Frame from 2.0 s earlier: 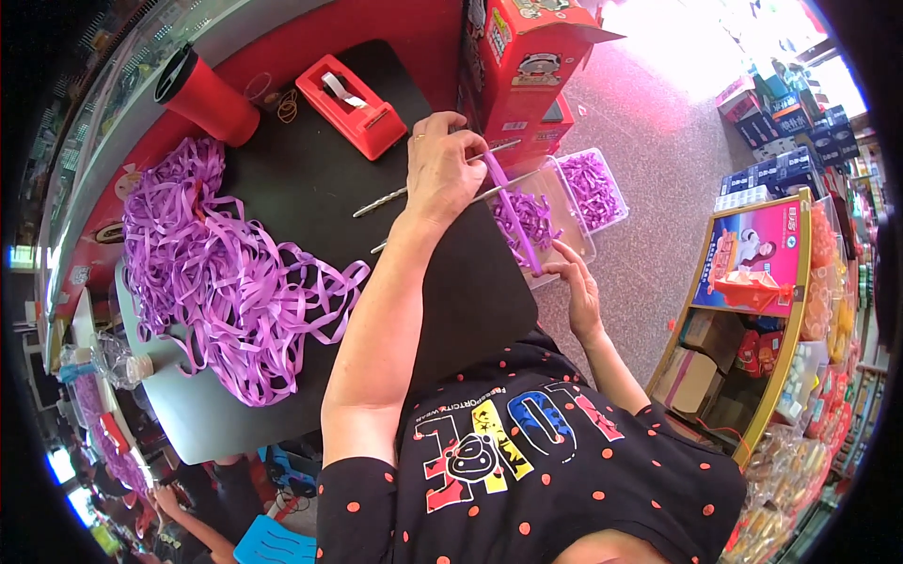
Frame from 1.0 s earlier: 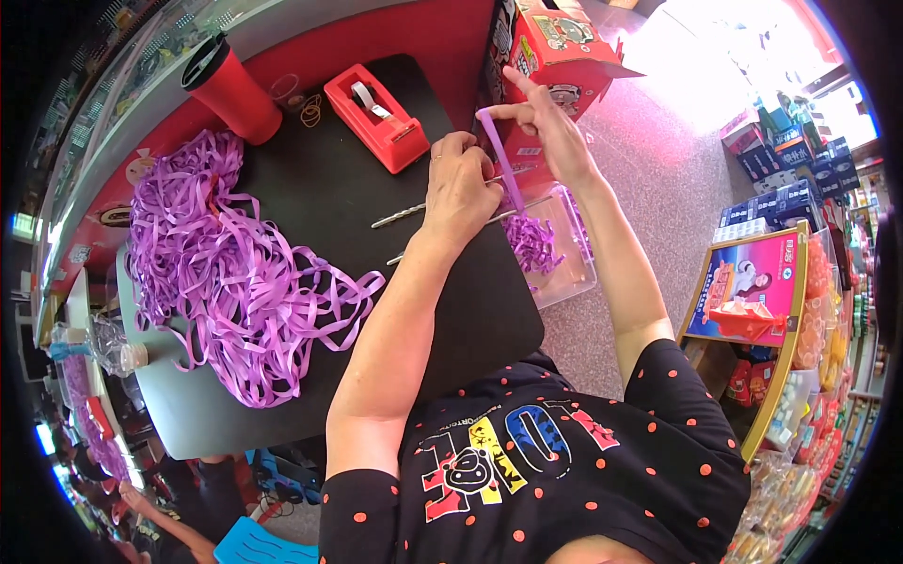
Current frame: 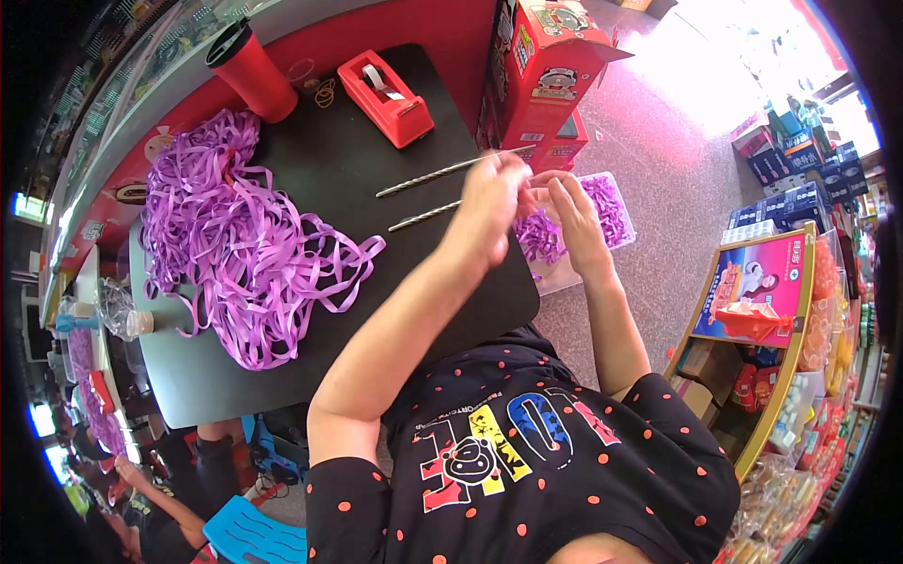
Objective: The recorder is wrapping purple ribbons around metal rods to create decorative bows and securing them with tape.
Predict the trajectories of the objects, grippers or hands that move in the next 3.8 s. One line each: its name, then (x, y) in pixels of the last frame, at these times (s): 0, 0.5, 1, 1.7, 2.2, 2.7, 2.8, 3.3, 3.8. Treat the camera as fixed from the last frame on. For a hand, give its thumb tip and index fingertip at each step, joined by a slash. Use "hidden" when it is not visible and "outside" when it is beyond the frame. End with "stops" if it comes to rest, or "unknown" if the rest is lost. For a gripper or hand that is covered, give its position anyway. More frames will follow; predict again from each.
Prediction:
piece of clear tape: hidden hidden hidden (394, 85) (405, 98) (421, 108) (425, 113) (541, 188) (547, 206)
left hand: (521, 170)/(525, 168) (513, 180)/(545, 180) (506, 185)/(527, 187) (516, 180)/(540, 183) (513, 179)/(537, 179) (518, 177)/(548, 170) (519, 178)/(549, 171) (543, 195)/(532, 182) (553, 207)/(514, 185)
right hand: (553, 182)/(536, 180) (556, 167)/(538, 172) (472, 86)/(467, 74) (398, 81)/(411, 87) (421, 104)/(431, 111) (423, 111)/(432, 113) (427, 113)/(436, 113) (551, 183)/(545, 186) (558, 210)/(552, 205)

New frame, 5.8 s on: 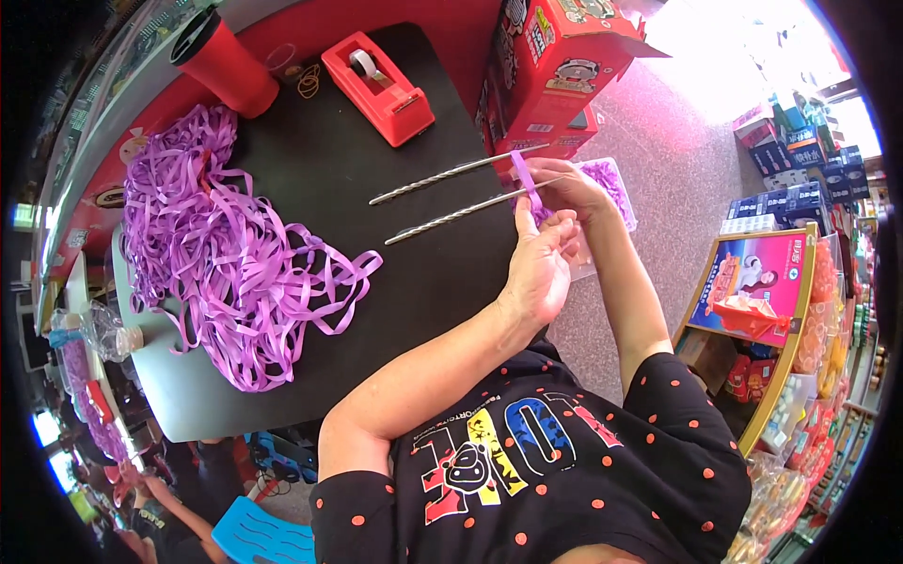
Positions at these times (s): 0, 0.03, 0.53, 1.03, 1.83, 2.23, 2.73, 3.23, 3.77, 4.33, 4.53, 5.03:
purple ribbon strip: (528, 183) (525, 183) (519, 187) (518, 181) (523, 184) (521, 187) (525, 195) (525, 191) (525, 189) (526, 191) (524, 187) (513, 171)
right hand: (530, 165)/(514, 169) (526, 168)/(508, 170) (522, 178)/(501, 184) (534, 163)/(526, 173) (517, 178)/(502, 180) (507, 187)/(491, 192) (520, 171)/(510, 159) (509, 171)/(507, 171) (517, 166)/(507, 165) (513, 177)/(513, 173) (532, 177)/(522, 171) (550, 169)/(519, 163)

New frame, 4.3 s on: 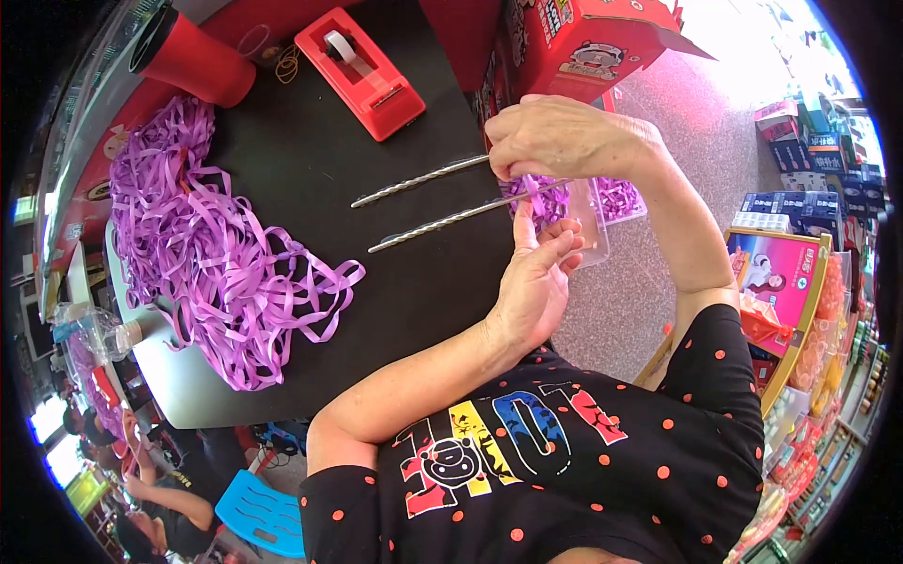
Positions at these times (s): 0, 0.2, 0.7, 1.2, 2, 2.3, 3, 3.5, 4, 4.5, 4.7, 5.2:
purple ribbon strip: (533, 190) (531, 185) (520, 166) (546, 154) hidden hidden hidden hidden hidden hidden hidden hidden
purple ribbon strip: hidden hidden hidden hidden hidden (239, 341) (460, 411) (636, 236) (544, 139) (516, 151) (518, 154) (519, 163)
left hand: (567, 234)/(536, 195) (565, 233)/(536, 195) (566, 227)/(536, 186) (506, 345)/(529, 272) (228, 354)/(219, 348) (245, 339)/(235, 333) (447, 428)/(443, 409) (621, 239)/(618, 221) (534, 131)/(522, 121) (516, 137)/(512, 129) (513, 141)/(510, 134) (515, 145)/(509, 138)
right hand: (519, 174)/(520, 168) (541, 175)/(530, 167) (563, 168)/(527, 160) (535, 135)/(537, 138) (587, 184)/(582, 174) (600, 240)/(596, 228) (483, 410)/(454, 363) (658, 250)/(659, 234) (559, 154)/(548, 155) (525, 152)/(516, 156) (530, 156)/(518, 155) (515, 158)/(505, 141)

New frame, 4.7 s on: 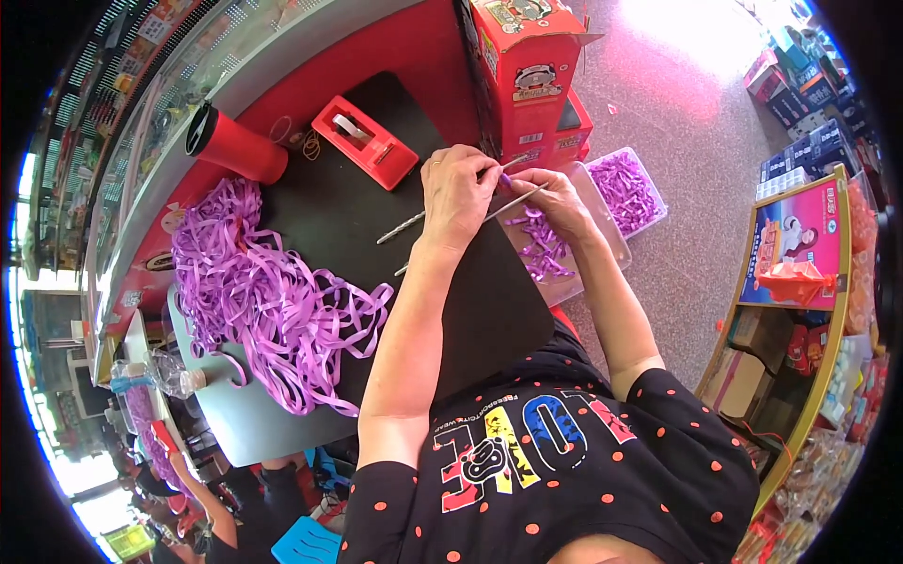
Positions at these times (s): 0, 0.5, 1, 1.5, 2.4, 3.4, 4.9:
purple ribbon strip: (505, 180) (509, 188) (518, 203) (530, 183) (513, 222) (546, 265) (523, 191)
right hand: (516, 180)/(508, 183) (506, 186)/(497, 175) (538, 236)/(536, 230) (544, 218)/(540, 215) (537, 272)/(535, 265) (598, 372)/(597, 356) (524, 205)/(512, 197)

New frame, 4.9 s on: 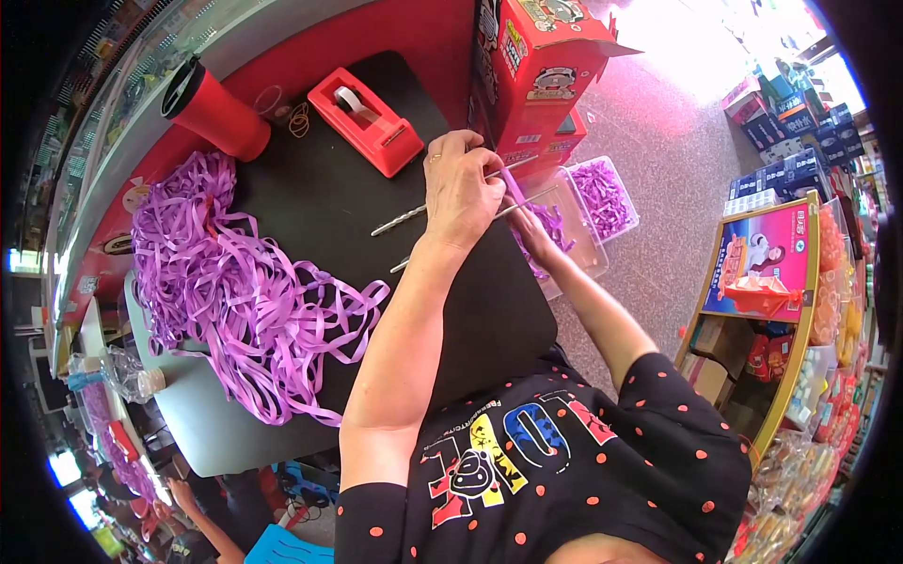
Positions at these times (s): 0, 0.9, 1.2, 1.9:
purple ribbon strip: (515, 190) (534, 215) (505, 152) (513, 196)
right hand: (510, 205)/(497, 196) (660, 264)/(612, 213) (546, 68)/(504, 55) (556, 209)/(534, 211)

